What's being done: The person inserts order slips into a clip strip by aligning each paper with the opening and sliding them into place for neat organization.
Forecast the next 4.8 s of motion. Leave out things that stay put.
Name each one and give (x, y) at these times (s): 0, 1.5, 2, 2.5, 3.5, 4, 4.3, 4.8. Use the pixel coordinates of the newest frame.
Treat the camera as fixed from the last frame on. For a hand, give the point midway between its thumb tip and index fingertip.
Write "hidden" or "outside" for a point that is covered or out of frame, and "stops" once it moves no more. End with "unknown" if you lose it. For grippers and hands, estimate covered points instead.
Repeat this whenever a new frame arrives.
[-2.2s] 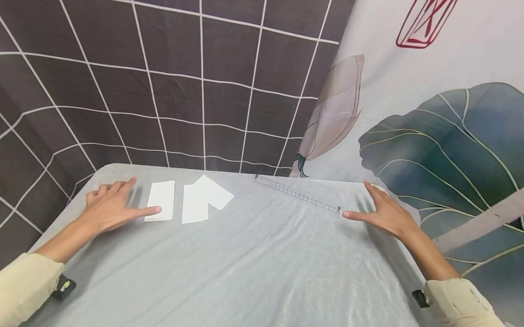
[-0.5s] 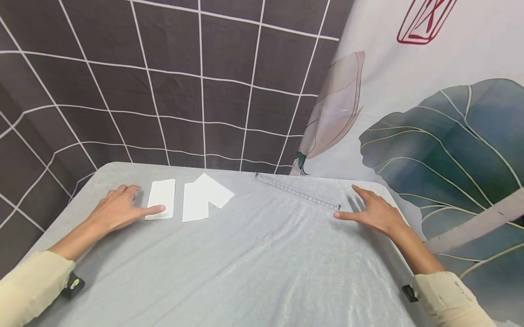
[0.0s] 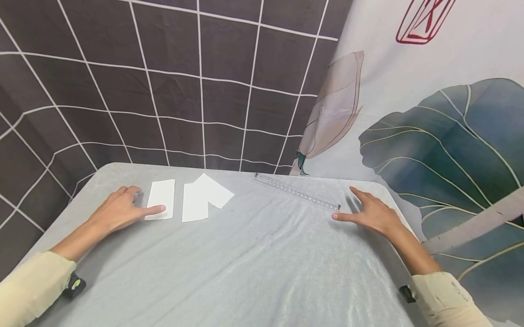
right hand: (348, 201) (340, 205) stops

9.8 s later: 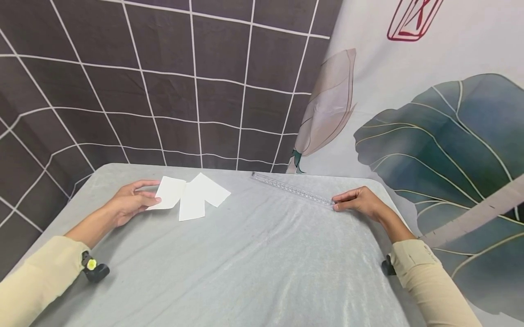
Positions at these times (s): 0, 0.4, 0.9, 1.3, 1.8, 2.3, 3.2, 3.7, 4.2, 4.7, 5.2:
white paper order slip: (168, 193) (169, 194) (170, 194) (169, 194) (171, 194) (174, 195) (177, 195) (180, 195) (184, 194) (186, 194) (190, 194)
left hand: (160, 192) (161, 191) (161, 192) (162, 191) (163, 190) (167, 190) (170, 190) (173, 190) (178, 190) (180, 191) (184, 190)

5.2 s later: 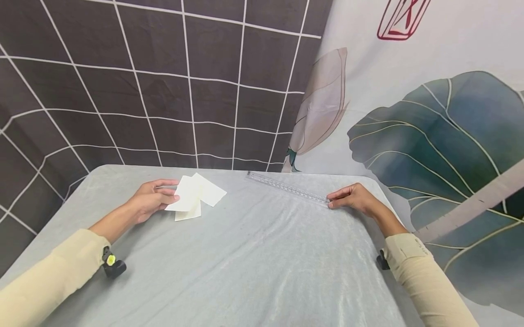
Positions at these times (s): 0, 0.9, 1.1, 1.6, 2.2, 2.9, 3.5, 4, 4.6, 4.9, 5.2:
white paper order slip: (186, 194) (191, 194) (191, 193) (197, 193) (204, 192) (209, 189) (211, 187) (216, 188) (221, 190) (225, 190) (228, 189)
left hand: (180, 191) (185, 190) (185, 190) (190, 189) (199, 188) (204, 186) (206, 184) (213, 185) (217, 187) (221, 187) (223, 186)

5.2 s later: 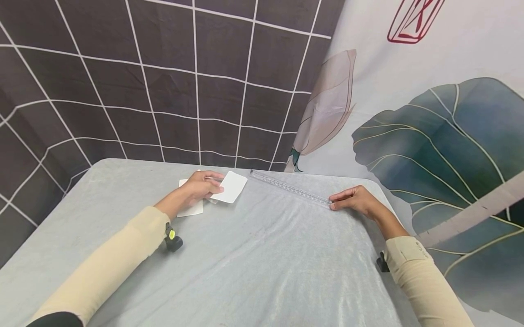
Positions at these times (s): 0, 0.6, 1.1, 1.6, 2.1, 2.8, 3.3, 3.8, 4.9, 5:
white paper order slip: (230, 187) (234, 187) (237, 187) (239, 186) (242, 186) (243, 185) (245, 185) (247, 185) stops
left hand: (226, 184) (230, 183) (233, 184) (235, 184) (238, 184) (240, 183) (242, 183) (244, 182) (247, 181) (248, 181)

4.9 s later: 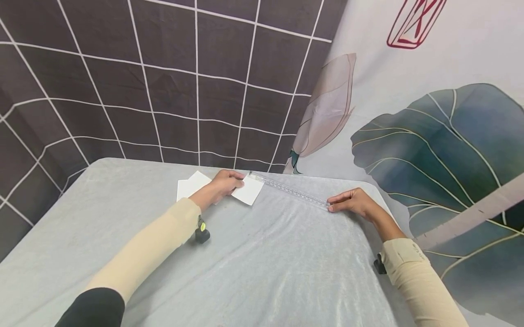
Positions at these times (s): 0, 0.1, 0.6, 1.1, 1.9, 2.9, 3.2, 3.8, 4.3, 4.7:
white paper order slip: (248, 189) (248, 189) (251, 190) (252, 191) (256, 193) (258, 194) (260, 194) (262, 195) stops
left hand: (246, 182) (247, 182) (249, 182) (251, 182) (255, 184) (259, 188) (259, 187) (261, 187) stops

